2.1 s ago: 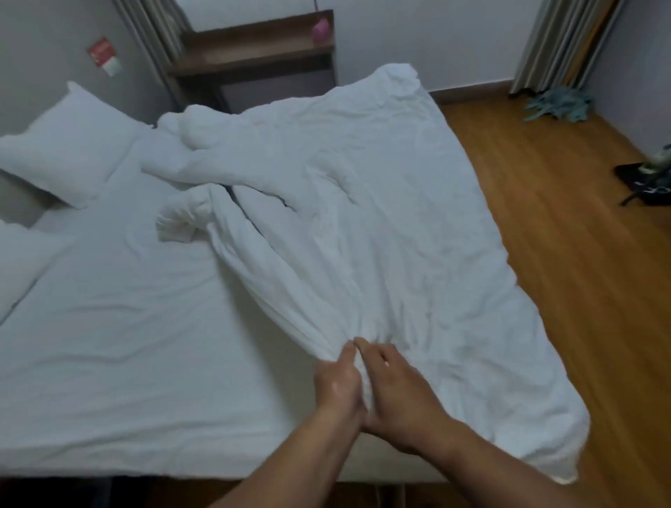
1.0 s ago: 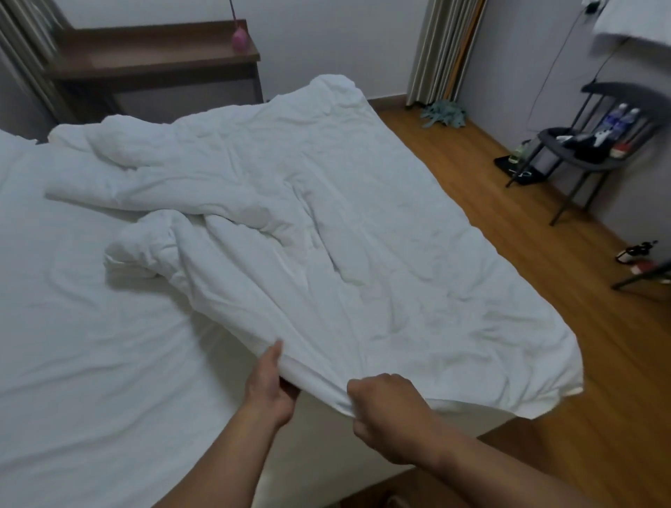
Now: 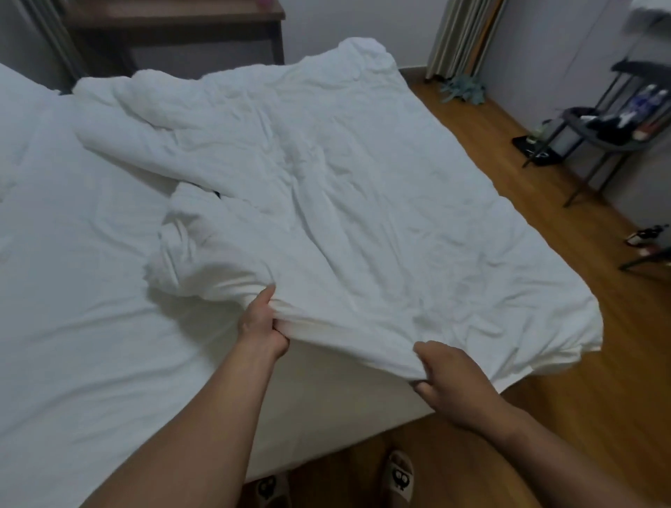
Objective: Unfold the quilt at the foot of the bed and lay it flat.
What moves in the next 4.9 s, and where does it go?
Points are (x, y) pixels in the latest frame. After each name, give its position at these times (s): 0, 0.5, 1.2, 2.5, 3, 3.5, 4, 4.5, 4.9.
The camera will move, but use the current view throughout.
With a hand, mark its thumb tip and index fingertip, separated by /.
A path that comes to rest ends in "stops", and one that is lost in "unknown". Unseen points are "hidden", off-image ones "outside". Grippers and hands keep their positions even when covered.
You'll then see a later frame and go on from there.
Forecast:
white quilt: (341, 204) (275, 203) (274, 224) (149, 230) (115, 238) (144, 279) (103, 297) (114, 321) (174, 312)
left hand: (283, 286)/(285, 288) (177, 297)/(211, 296) (136, 359)/(182, 356) (43, 404)/(101, 407) outside outside outside outside (157, 477)/(169, 428)
right hand: (411, 384)/(413, 372) (274, 388)/(283, 384) (220, 405)/(225, 400) (67, 423)/outside (9, 477)/outside (52, 388)/(52, 347) (45, 407)/(46, 376) (84, 485)/(93, 478) (241, 471)/(250, 420)

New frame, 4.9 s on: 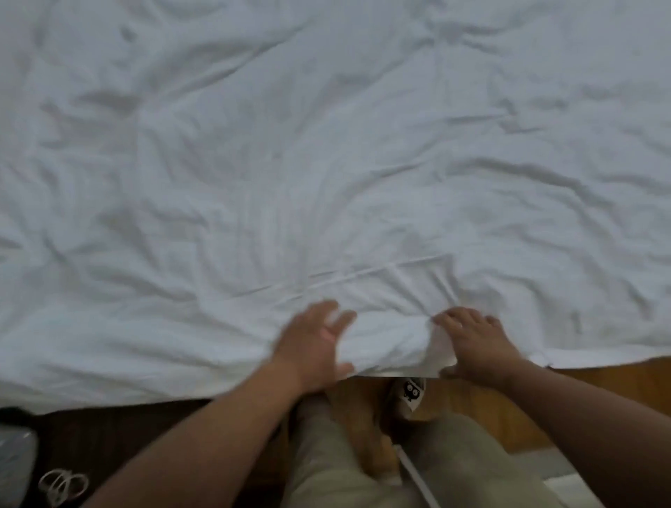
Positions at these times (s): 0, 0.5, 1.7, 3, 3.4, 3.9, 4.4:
white quilt: (356, 157) (549, 185) outside outside (228, 103) stops
left hand: (355, 361)/(351, 307) (480, 363)/(472, 369) outside outside outside outside outside
right hand: (438, 372)/(435, 318) (567, 364)/(550, 358) outside outside outside outside outside

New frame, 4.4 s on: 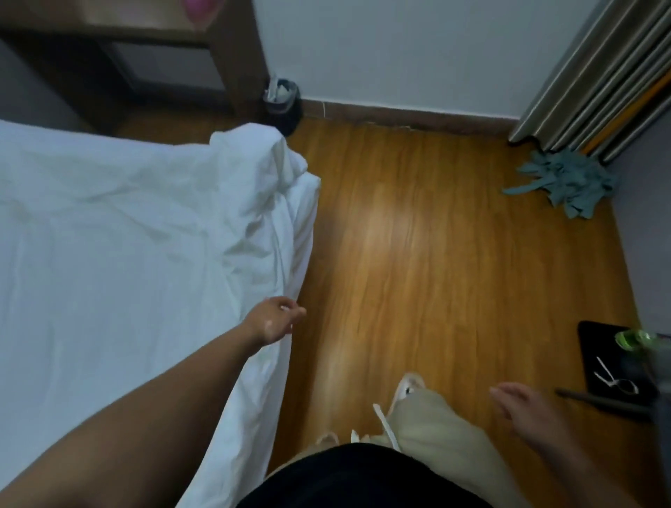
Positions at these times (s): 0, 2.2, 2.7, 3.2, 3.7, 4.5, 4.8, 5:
white quilt: (126, 272) hidden (35, 139) outside outside (84, 364) (84, 364) outside

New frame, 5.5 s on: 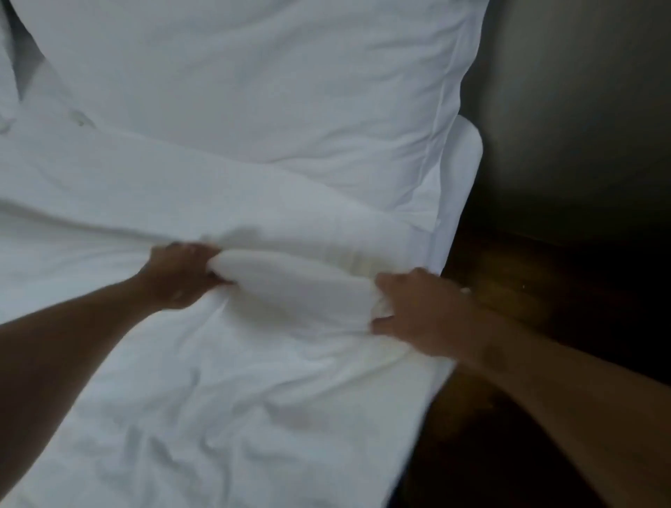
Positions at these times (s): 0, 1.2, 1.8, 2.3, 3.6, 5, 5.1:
white quilt: (210, 377) outside outside (108, 294) outside outside outside
left hand: (245, 275)/(230, 256) (67, 198)/(80, 159) (115, 156)/(109, 138) (341, 298)/(349, 257) outside outside outside
right hand: (371, 322)/(379, 294) (120, 208)/(142, 197) (145, 176)/(166, 166) (353, 245)/(354, 210) outside outside outside

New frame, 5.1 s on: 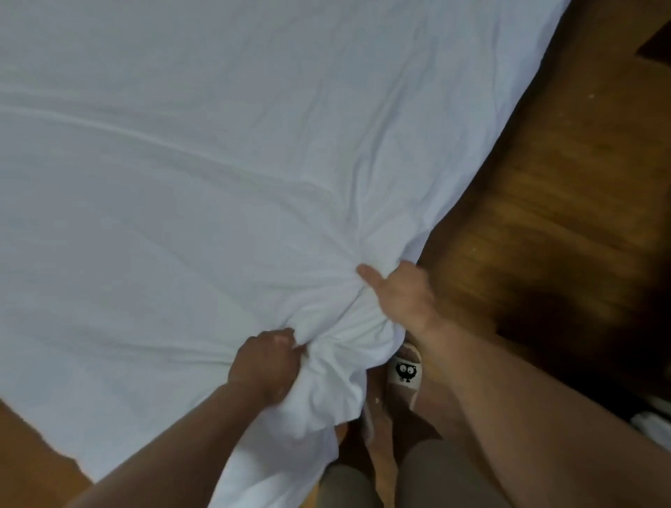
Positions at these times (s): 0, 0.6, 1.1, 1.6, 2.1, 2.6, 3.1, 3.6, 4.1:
white quilt: (199, 157) (120, 246) (126, 297) (102, 313) (44, 244) (178, 76) stops
left hand: (304, 343)/(289, 348) outside/(202, 468) outside (86, 455)/(103, 463) (61, 382)/(35, 370) (220, 392)/(209, 377) (258, 358)/(251, 323) (404, 233)/(406, 239) (377, 173)/(359, 137)
right hand: (360, 264)/(380, 276) (227, 495)/(265, 480) outside outside/(180, 468) (154, 445)/(155, 389) (271, 381)/(297, 336) (271, 258)/(279, 208) (408, 157)/(413, 125) (480, 168)/(491, 177)

